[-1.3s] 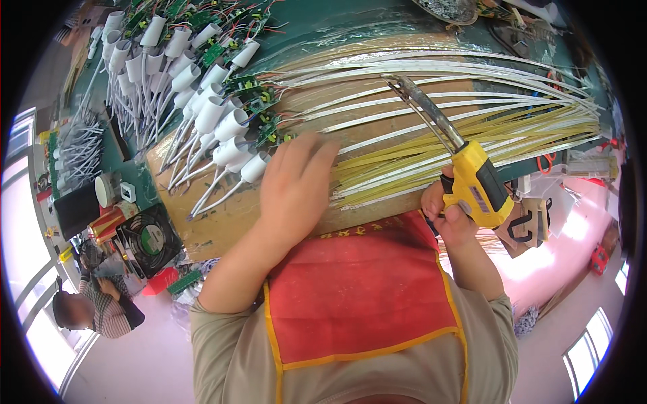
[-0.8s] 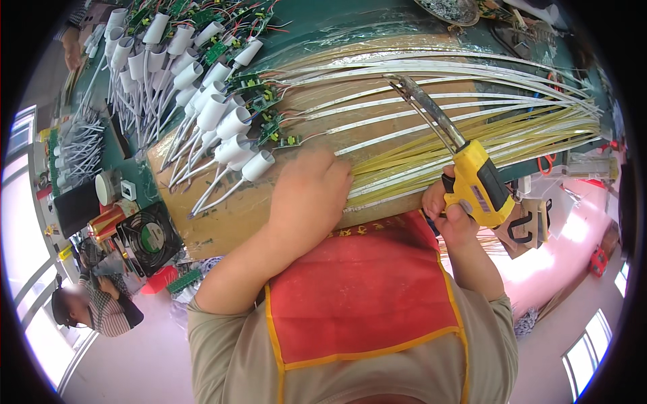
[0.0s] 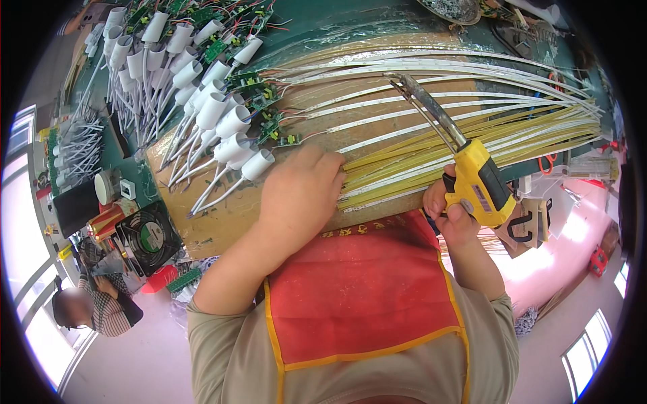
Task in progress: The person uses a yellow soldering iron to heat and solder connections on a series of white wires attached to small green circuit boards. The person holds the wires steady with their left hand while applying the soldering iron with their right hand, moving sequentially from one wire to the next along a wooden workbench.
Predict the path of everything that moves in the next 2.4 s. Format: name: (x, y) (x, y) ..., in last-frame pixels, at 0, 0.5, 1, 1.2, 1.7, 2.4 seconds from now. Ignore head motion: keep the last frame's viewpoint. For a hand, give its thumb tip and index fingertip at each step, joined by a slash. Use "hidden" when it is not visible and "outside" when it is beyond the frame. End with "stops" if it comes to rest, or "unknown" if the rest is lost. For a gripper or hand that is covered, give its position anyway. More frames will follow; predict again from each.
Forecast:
left hand: (339, 174)/(338, 163) (330, 170)/(328, 163) (329, 163)/(329, 152) (323, 161)/(322, 143) (315, 193)/(321, 160) (186, 86)/(181, 67)

